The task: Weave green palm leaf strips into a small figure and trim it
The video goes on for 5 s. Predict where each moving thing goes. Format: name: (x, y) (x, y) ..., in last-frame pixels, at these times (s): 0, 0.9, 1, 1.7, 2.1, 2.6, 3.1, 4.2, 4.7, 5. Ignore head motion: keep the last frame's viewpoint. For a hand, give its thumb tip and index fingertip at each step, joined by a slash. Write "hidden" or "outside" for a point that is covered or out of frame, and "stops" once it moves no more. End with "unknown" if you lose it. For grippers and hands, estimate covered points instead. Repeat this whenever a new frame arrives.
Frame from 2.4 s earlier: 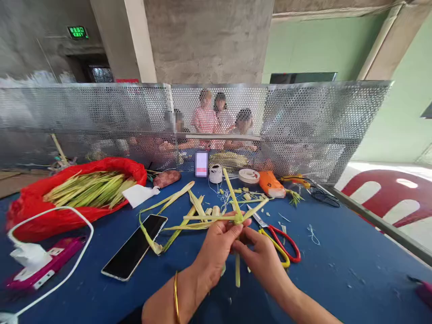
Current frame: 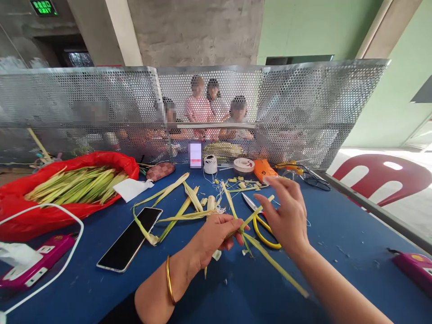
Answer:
woven palm leaf figure with long strip ends: (242, 229) (246, 239) (245, 236) (232, 215) (231, 214) (241, 226) (230, 208) (230, 209) (230, 213) (237, 222)
left hand: (247, 219)/(250, 232) (259, 237)/(253, 256) (255, 228)/(255, 246) (239, 212)/(235, 221) (234, 205)/(240, 217) (247, 224)/(250, 232) (237, 208)/(238, 204) (231, 202)/(237, 205) (237, 210)/(234, 216) (244, 217)/(244, 224)
right hand: (257, 194)/(261, 180) (239, 211)/(239, 221) (243, 207)/(240, 213) (239, 225)/(249, 236) (239, 215)/(248, 227) (241, 209)/(246, 217) (235, 222)/(238, 232) (239, 213)/(240, 216) (238, 217)/(241, 231) (239, 208)/(240, 215)

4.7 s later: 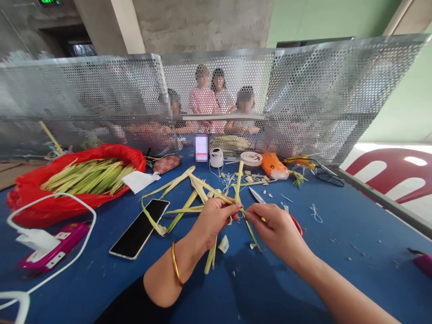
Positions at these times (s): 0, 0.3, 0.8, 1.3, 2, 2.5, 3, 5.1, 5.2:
woven palm leaf figure with long strip ends: (238, 206) (246, 215) (250, 220) (240, 204) (238, 205) (234, 205) (233, 201) (224, 205) (222, 203)
left hand: (245, 204)/(241, 209) (253, 211)/(252, 218) (257, 222)/(256, 233) (241, 198)/(241, 211) (241, 201)/(247, 206) (237, 199)/(241, 206) (240, 204)/(240, 202) unknown
right hand: (246, 211)/(249, 225) (247, 201)/(248, 208) (247, 204)/(255, 216) (246, 205)/(234, 210) (243, 211)/(244, 205) (247, 228)/(236, 227) unknown

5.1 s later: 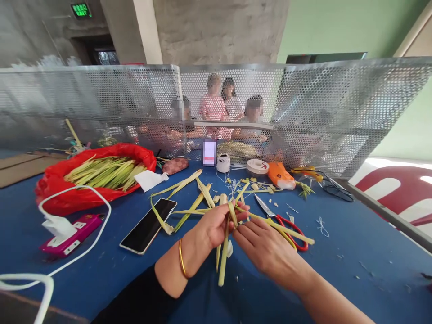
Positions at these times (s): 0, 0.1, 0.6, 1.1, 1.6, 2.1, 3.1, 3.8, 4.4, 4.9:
woven palm leaf figure with long strip ends: (232, 209) (229, 207) (238, 217) (250, 221) (238, 212) (256, 223) (251, 211) (250, 213) (251, 213) (252, 216)
right hand: (243, 242)/(236, 242) (239, 246)/(233, 241) (238, 249)/(234, 255) (249, 216)/(252, 223) (255, 222)/(248, 223) (258, 211)/(266, 225) (279, 206)/(269, 201) (263, 214)/(262, 222) (261, 216)/(257, 221) (259, 215)/(261, 220)

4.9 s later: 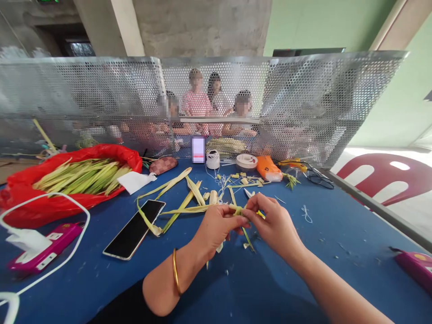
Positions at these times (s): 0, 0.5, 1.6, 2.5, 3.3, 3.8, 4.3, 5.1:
left hand: (248, 219)/(248, 218) (242, 208)/(242, 209) (246, 205)/(251, 218) (239, 203)/(246, 210) (239, 201)/(240, 211) (238, 207)/(239, 220) (240, 204)/(241, 213) (239, 205)/(237, 221)
right hand: (246, 210)/(249, 215) (247, 205)/(244, 208) (247, 201)/(247, 212) (252, 202)/(253, 213) (254, 197)/(259, 213) (247, 204)/(246, 213) (247, 199)/(243, 205) (248, 202)/(252, 214)

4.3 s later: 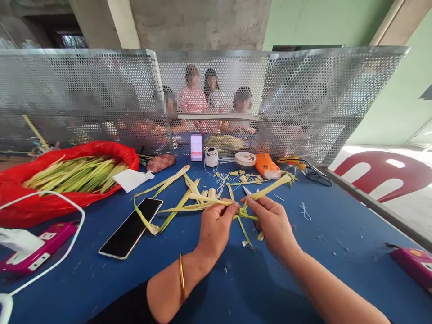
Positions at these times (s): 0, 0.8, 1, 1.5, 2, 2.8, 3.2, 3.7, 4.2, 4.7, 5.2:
woven palm leaf figure with long strip ends: (242, 211) (242, 211) (243, 211) (242, 212) (241, 210) (244, 218) (232, 206) (247, 243) (244, 233) (241, 216) (233, 203)
left hand: (238, 202)/(239, 211) (238, 203)/(236, 219) (238, 203)/(235, 219) (254, 213)/(246, 214) (253, 211)/(243, 224) (251, 219)/(243, 230) (241, 203)/(242, 215) (262, 244)/(258, 263) (256, 226)/(258, 242) (248, 210)/(247, 225) (236, 198)/(240, 201)
right hand: (246, 197)/(242, 203) (247, 200)/(251, 212) (247, 199)/(252, 212) (246, 198)/(245, 209) (245, 197)/(245, 196) (247, 198)/(248, 209) (257, 188)/(255, 204) (235, 221)/(242, 226) (246, 203)/(246, 210) (242, 203)/(242, 212) (257, 195)/(255, 198)

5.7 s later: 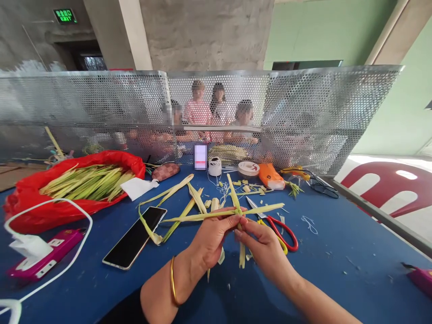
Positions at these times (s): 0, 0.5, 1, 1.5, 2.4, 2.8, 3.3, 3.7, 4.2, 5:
woven palm leaf figure with long strip ends: (239, 216) (233, 209) (237, 215) (246, 244) (236, 219) (232, 216) (235, 215) (234, 217) (234, 219) (242, 230)
left hand: (246, 216)/(245, 212) (238, 208)/(235, 204) (243, 214)/(238, 214) (258, 246)/(250, 254) (244, 213)/(241, 224) (241, 211)/(240, 217) (238, 209)/(244, 215) (240, 211)/(241, 216) (240, 213)/(241, 217) (250, 228)/(252, 235)
right hand: (233, 228)/(234, 240) (246, 222)/(246, 228) (245, 225)/(246, 241) (242, 226)/(244, 233) (242, 226)/(251, 240) (238, 227)/(246, 243) (241, 220)/(236, 209) (241, 222)/(241, 237) (242, 223)/(241, 237) (245, 213)/(247, 224)

